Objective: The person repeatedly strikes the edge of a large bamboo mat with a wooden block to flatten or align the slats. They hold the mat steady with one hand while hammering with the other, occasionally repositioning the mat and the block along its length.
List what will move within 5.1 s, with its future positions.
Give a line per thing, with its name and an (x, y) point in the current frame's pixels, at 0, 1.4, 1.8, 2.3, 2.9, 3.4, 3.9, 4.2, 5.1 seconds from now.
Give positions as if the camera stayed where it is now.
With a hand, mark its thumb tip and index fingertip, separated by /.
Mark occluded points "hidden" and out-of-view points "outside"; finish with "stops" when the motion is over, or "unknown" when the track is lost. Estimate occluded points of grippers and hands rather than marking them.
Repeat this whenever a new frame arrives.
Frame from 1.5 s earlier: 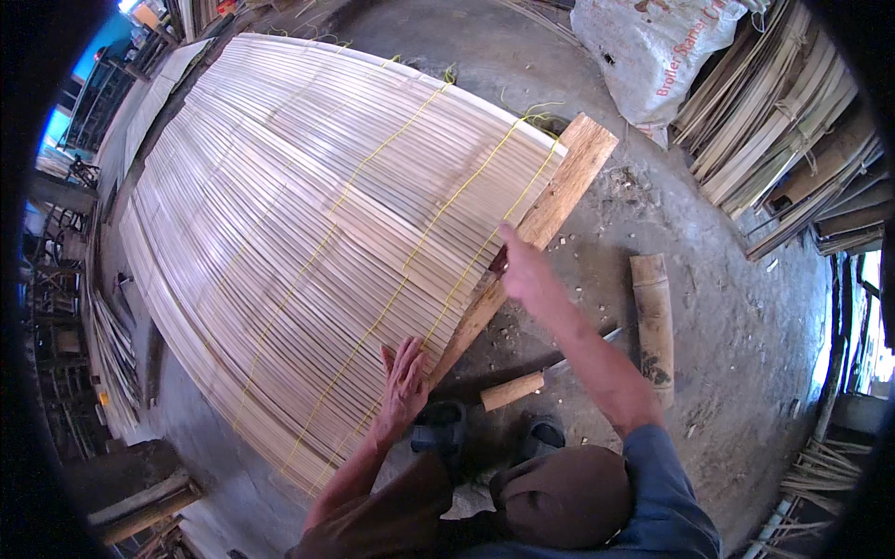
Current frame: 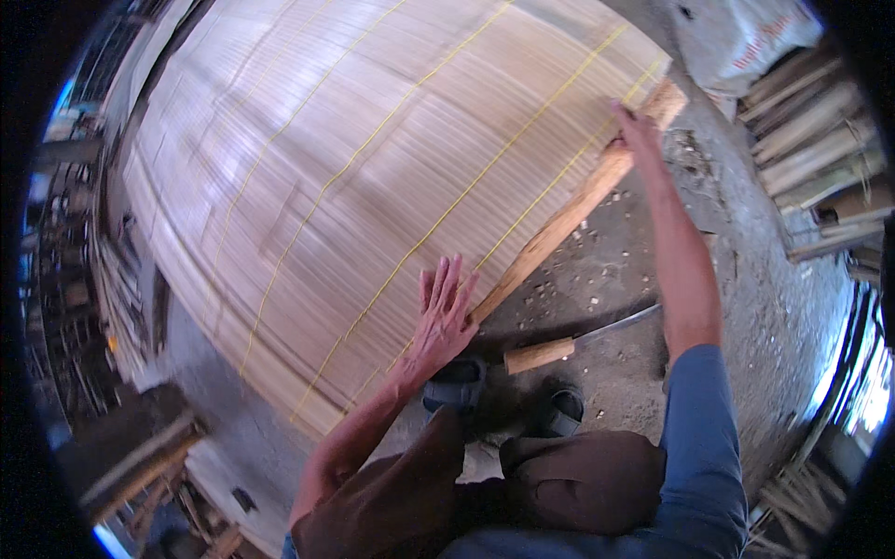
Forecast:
bamboo slat mat with yellow stitching: (364, 168) (343, 227) (361, 243) (376, 187) (296, 213) (357, 192) (369, 172) (377, 135) (376, 158)
left hand: (468, 321)/(469, 277) (383, 377)/(391, 371) (417, 359)/(427, 348) (438, 372)/(445, 358) (347, 297)/(294, 291) (264, 320)/(240, 307) (271, 339)/(249, 335) (280, 350)/(258, 346) (279, 347)/(260, 340)
right hand: (605, 100)/(615, 115) (453, 328)/(461, 290) (389, 420)/(375, 380) (529, 261)/(530, 252) (592, 177)/(588, 181) (668, 78)/(658, 78) (642, 80)/(637, 90) (608, 97)/(616, 118) (612, 111)/(610, 129)

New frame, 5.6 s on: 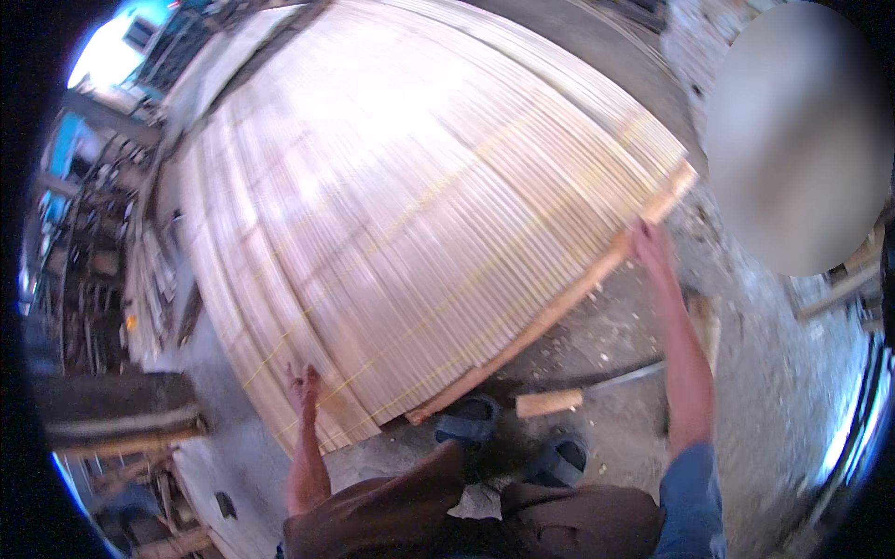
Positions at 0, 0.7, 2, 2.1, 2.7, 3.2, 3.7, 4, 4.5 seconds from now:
wooden-handled machete: (586, 393) (586, 393) (511, 382) (506, 356) (544, 292) stops
thick bamboo block mallet: (706, 349) (693, 359) (654, 381) (649, 377) stops
left hand: (297, 373)/(277, 372) (547, 239)/(546, 201) (506, 406)/(499, 384) (505, 380)/(492, 368) (534, 304)/(521, 301) stops
right hand: (621, 217)/(622, 235) (665, 404)/(704, 385) (636, 401)/(642, 382) (626, 392)/(636, 374) (617, 388)/(631, 370) (614, 386)/(630, 370) (610, 385)/(628, 369) stops

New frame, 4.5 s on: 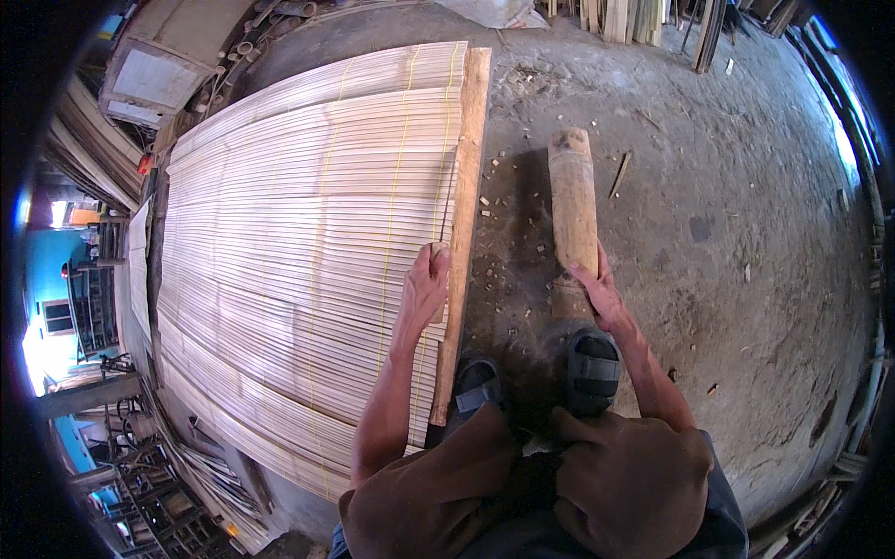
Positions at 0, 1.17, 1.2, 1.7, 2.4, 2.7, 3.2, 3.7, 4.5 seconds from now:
wooden-handled machete: (441, 233) (440, 240) (440, 240) (439, 236) (433, 243) (433, 241) (428, 233) (437, 245) (438, 255)
thick bamboo block mallet: (573, 218) (572, 223) (573, 223) (581, 183) (598, 68) (495, 170) (536, 214) (543, 162) (517, 169)

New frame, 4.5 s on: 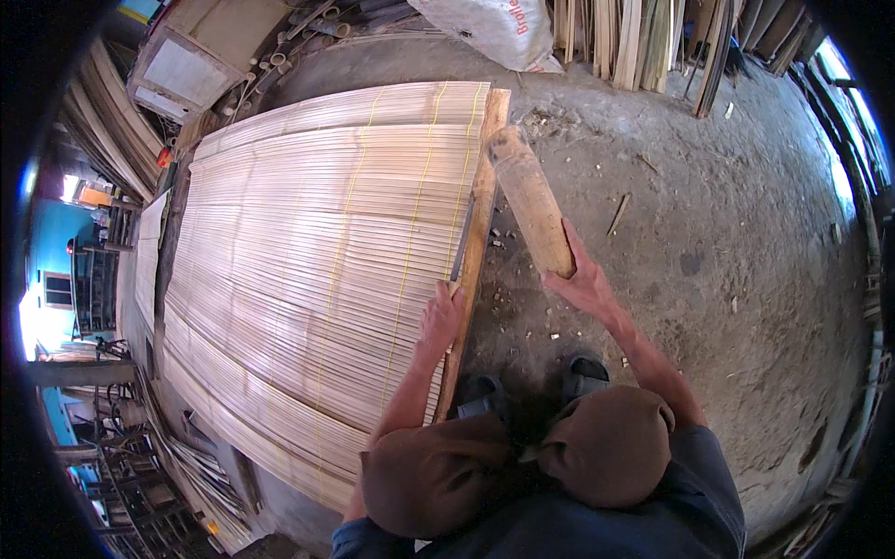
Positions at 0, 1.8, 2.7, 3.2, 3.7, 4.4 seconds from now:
wooden-handled machete: (454, 277) (447, 286) (446, 298) (453, 305) (446, 305) (457, 308)
thick bamboo block mallet: (533, 205) (543, 243) (509, 214) (538, 194) (661, 87) (529, 248)
left hand: (461, 287)/(449, 291) (457, 304)/(443, 300) (449, 324)/(437, 327) (453, 316)/(445, 320) (451, 321)/(443, 323) (470, 326)/(456, 325)
right hand: (549, 275)/(570, 221) (554, 303)/(576, 252) (533, 280)/(542, 222) (552, 276)/(577, 210) (549, 206)/(626, 122) (542, 310)/(561, 257)

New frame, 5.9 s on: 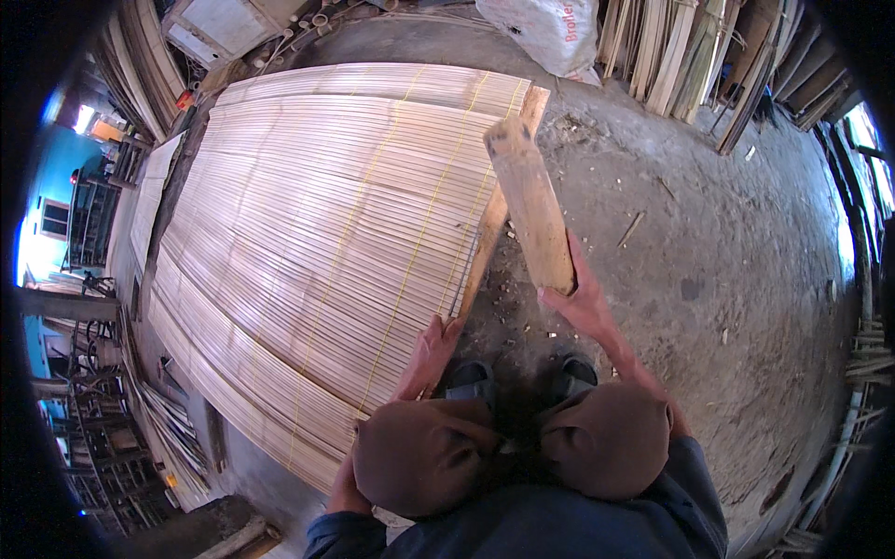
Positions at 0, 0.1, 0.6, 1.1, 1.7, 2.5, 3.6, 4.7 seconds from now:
wooden-handled machete: (450, 310) (442, 313) (449, 317) (440, 322) (440, 314) (444, 330) (444, 337) (434, 354)
thick bamboo block mallet: (533, 210) (529, 180) (515, 236) (529, 191) (508, 239) (509, 237) (726, 151) (684, 133)
left hand: (453, 327)/(437, 329) (449, 330)/(434, 331) (452, 337)/(438, 336) (450, 337)/(435, 339) (442, 337)/(428, 336) (441, 364)/(434, 354) (426, 363)/(422, 361) (433, 380)/(425, 371)
right hand: (539, 292)/(564, 230) (540, 273)/(575, 202) (531, 290)/(548, 234) (545, 277)/(579, 210) (531, 311)/(547, 253) (537, 317)/(561, 255) (583, 283)/(610, 221) (560, 247)/(628, 172)

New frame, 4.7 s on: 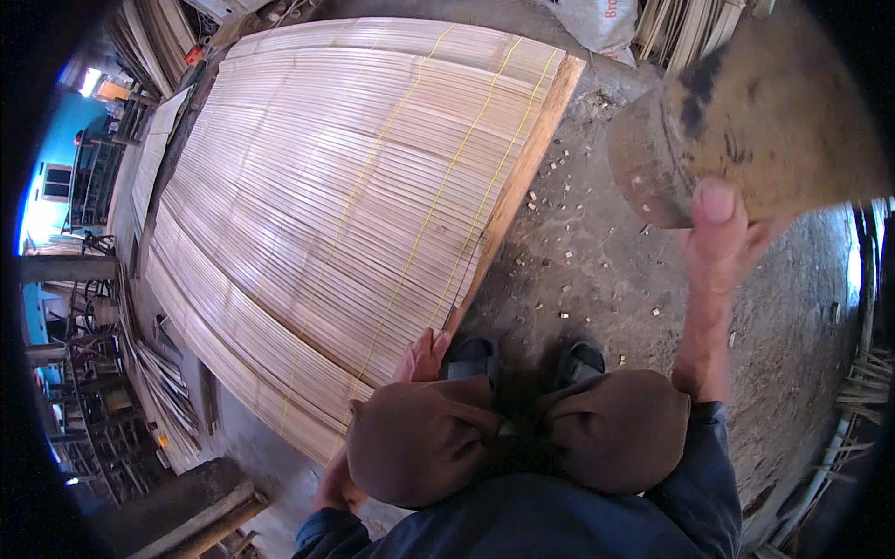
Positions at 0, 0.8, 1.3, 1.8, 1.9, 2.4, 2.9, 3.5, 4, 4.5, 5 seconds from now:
wooden-handled machete: (446, 321) (437, 332) (435, 334) (439, 340) (435, 343) (439, 336) (441, 336) (439, 350) (439, 345) (436, 358) (431, 358)
thick bamboo block mallet: (748, 133) (597, 124) (519, 236) (548, 155) (608, 126) (527, 238) (534, 228) (549, 229) (499, 214) (515, 247) (494, 239)
left hand: (442, 348)/(434, 338) (444, 348)/(429, 352) (431, 361)/(416, 358) (439, 358)/(426, 358) (440, 361)/(428, 360) (438, 373)/(427, 373) (450, 354)/(434, 367) (438, 364)/(426, 380) (440, 366)/(429, 381) (431, 372)/(427, 389) (432, 377)/(426, 392)
right hand: (609, 227)/(683, 160) (587, 245)/(657, 158) (532, 317)/(555, 256) (552, 269)/(600, 190) (594, 243)/(671, 153) (541, 316)/(562, 258) (552, 307)/(579, 249) (546, 338)/(554, 281) (526, 311)/(552, 234) (541, 349)/(554, 288) (531, 324)/(551, 252)

